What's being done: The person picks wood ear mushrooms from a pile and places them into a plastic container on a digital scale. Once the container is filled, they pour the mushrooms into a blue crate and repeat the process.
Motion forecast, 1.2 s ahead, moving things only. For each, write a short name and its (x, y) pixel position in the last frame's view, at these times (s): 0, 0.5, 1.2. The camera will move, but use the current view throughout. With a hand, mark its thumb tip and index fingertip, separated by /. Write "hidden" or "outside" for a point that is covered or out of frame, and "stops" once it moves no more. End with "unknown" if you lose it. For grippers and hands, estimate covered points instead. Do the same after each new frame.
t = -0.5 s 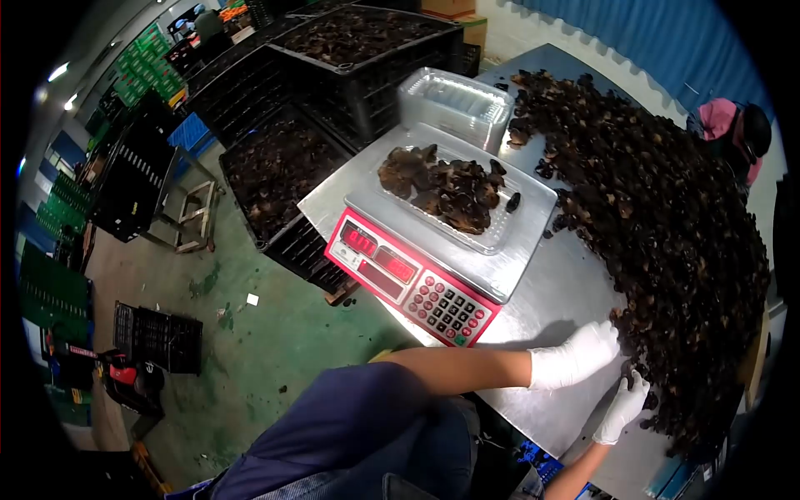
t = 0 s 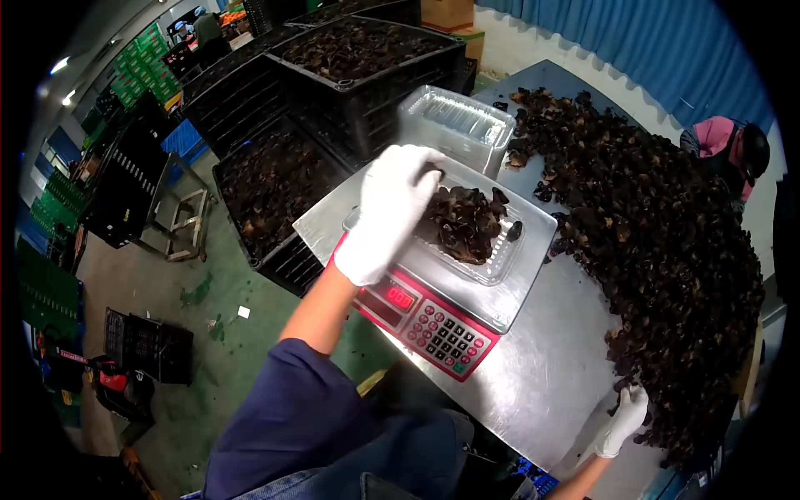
handful of dark wood ear mushrooms: (428, 172) (401, 193) (401, 193)
left hand: (439, 178)/(442, 161) (388, 173)/(394, 155) (357, 161)/(359, 146)
right hand: (624, 391)/(629, 390) (520, 241)/(525, 229) (537, 227)/(539, 216)

